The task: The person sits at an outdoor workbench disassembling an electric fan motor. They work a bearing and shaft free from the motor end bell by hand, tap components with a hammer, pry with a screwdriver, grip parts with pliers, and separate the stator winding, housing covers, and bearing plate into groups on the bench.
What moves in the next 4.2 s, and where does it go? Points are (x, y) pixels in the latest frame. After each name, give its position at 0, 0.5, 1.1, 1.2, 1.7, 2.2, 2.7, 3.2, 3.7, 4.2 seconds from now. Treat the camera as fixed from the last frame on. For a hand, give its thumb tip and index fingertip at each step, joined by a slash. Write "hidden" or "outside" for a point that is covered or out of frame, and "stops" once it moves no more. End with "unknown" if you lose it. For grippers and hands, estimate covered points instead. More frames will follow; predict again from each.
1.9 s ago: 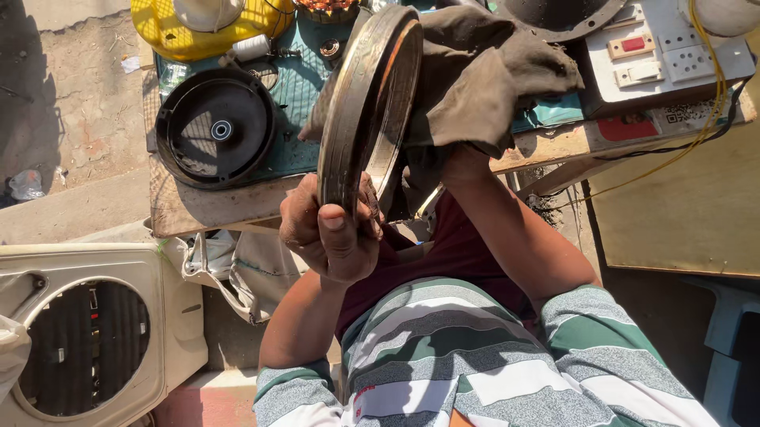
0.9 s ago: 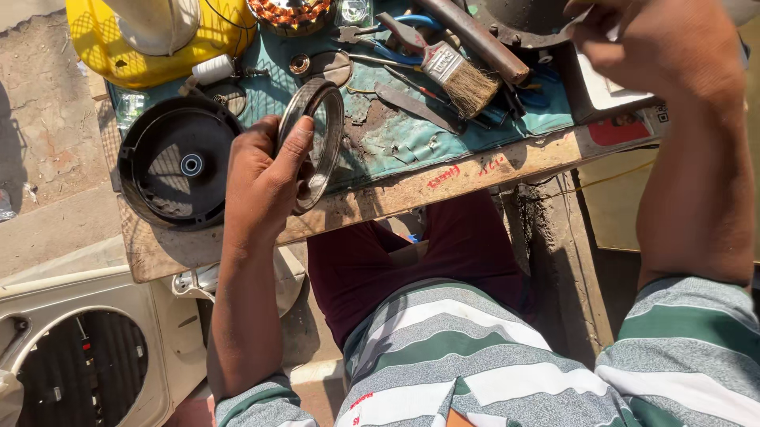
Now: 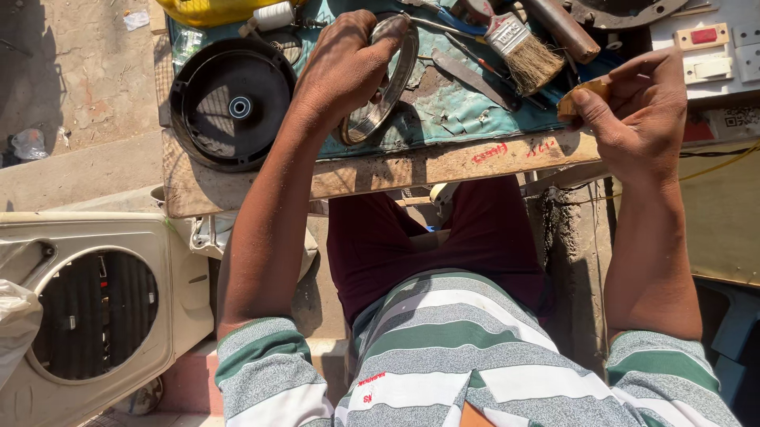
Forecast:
metal rotor ring: (386, 83) (399, 81) (396, 94) (395, 96) (394, 101) (396, 97) (407, 68) (394, 59) (382, 61) hidden
small yellow sandpaper piece: (584, 97) (489, 98) (405, 84) (398, 88) hidden hidden hidden hidden hidden hidden
left hand: (399, 23)/(378, 60) (415, 16)/(413, 31) (432, 13)/(424, 34) (439, 13)/(427, 35) (442, 14)/(431, 41) (426, 24)/(426, 33) (397, 36)/(397, 34) (398, 42)/(392, 42) (369, 75)/(364, 95) unknown
right hand: (583, 94)/(602, 85) (484, 106)/(481, 91) (415, 81)/(401, 75) (420, 94)/(402, 90) (415, 119)/(399, 109) (402, 129)/(396, 106) (406, 129)/(400, 107) (400, 126)/(399, 96) (409, 153)/(396, 118) (406, 124)/(399, 94)

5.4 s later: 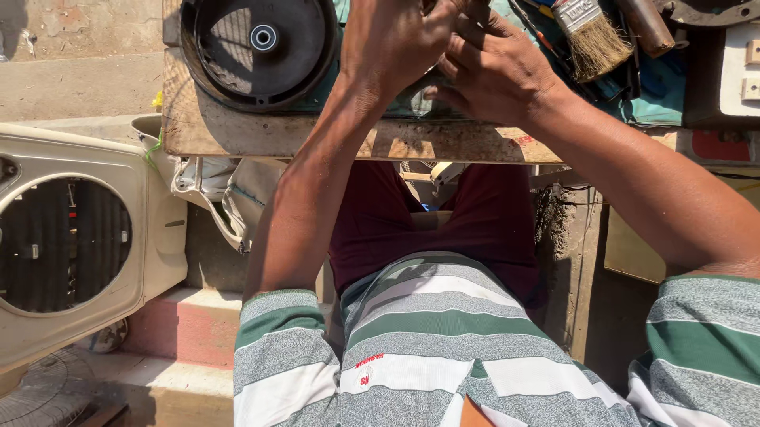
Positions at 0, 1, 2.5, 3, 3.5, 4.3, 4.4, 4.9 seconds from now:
metal rotor ring: (457, 18) (445, 21) (443, 24) hidden hidden (437, 23) (433, 27) (418, 36)
left hand: outside outside (432, 2)/(419, 16) unknown
right hand: (429, 90)/(430, 49) (433, 71)/(442, 39) (433, 80)/(423, 53) (440, 85)/(433, 55) (430, 90)/(412, 51) (436, 82)/(433, 55) (418, 98)/(407, 72) (409, 127)/(396, 86)

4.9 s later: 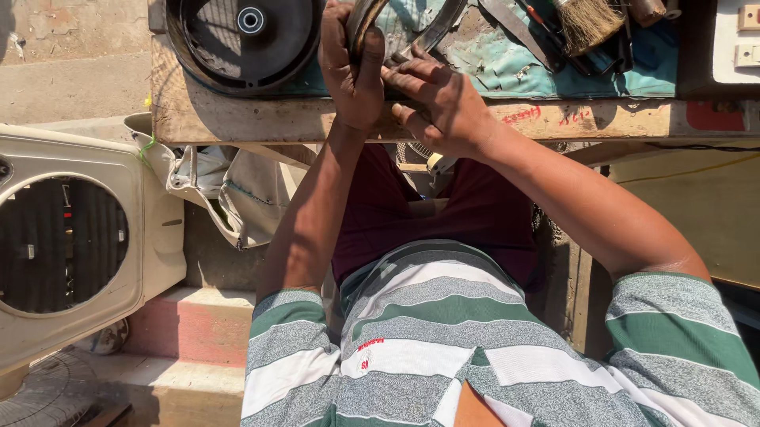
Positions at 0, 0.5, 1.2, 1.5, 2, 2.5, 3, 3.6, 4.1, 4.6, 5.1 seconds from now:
metal rotor ring: (407, 18) (419, 31) (408, 12) (380, 30) (400, 22) (429, 19) (452, 52) (500, 97) (558, 6) outside outside
left hand: (379, 18)/(371, 4) outside/(399, 3) (355, 36)/(358, 11) (341, 39)/(333, 19) (382, 34)/(373, 13) (421, 74)/(396, 29) (433, 146)/(400, 100) (430, 190)/(442, 116) (395, 177)/(379, 135) (359, 199)/(362, 178) (344, 188)/(380, 166)
right hand: (402, 114)/(387, 73) (421, 80)/(420, 48) (393, 117)/(374, 78) (434, 100)/(408, 79) unknown

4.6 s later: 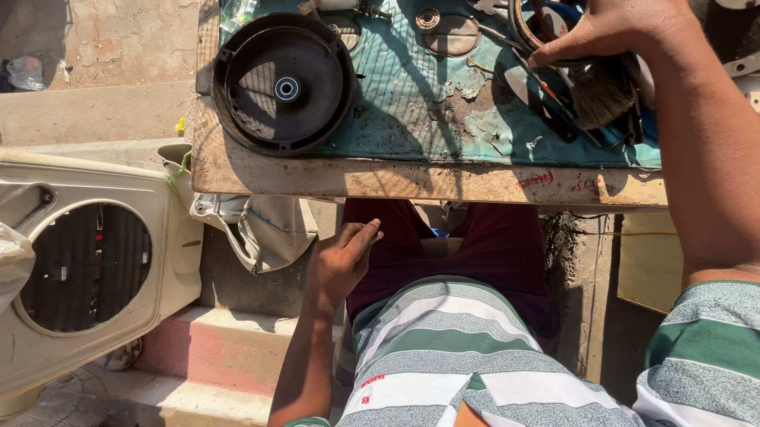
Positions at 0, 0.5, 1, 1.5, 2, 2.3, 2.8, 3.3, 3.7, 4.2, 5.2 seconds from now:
left hand: (374, 238)/(378, 219) (361, 233)/(396, 210) (441, 307)/(466, 188) (351, 229)/(419, 152) (378, 235)/(370, 223) (407, 241)/(399, 223) (417, 236)/(407, 223) (412, 256)/(406, 240) (410, 280)/(404, 265) (414, 272)/(409, 255) (403, 240)/(396, 219)
right hand: (539, 73)/(560, 4) (541, 94)/outside (578, 173)/(511, 93) (456, 173)/(467, 127) (518, 159)/(528, 147) (530, 165)/(539, 156) (561, 164)/(564, 153) (560, 211)/(568, 202) (560, 250)/(567, 244) (561, 251)/(569, 243) unknown

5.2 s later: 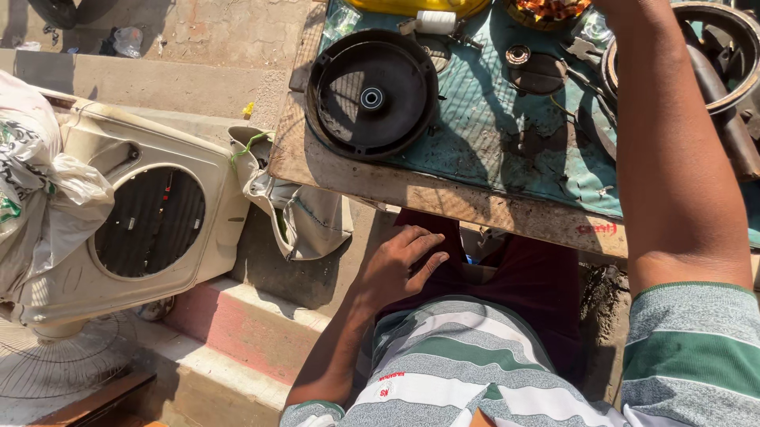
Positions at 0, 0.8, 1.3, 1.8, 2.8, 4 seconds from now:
black motor cover with bearing: (372, 95) (372, 95) (372, 95) (372, 95) (372, 95) (480, 146)
copper-wound stator with shaft: (547, 8) (626, 48) (672, 71) (661, 100) (602, 98) (534, 115)
left hand: (444, 259)/(441, 237) (444, 57)/(437, 40) (427, 24)/(421, 19) (556, 104)/(561, 84) (487, 135)/(476, 98) (460, 169)/(436, 147)

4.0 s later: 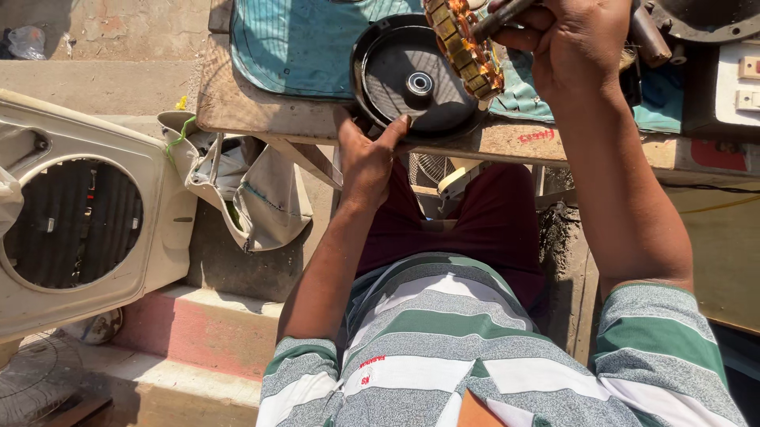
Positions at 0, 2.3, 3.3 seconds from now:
black motor cover with bearing: (418, 81) (447, 73) (440, 99)
copper-wound stator with shaft: (464, 43) hidden (450, 87)
left hand: (404, 115)/(378, 100) (443, 115)/(399, 94) (424, 153)/(382, 128)

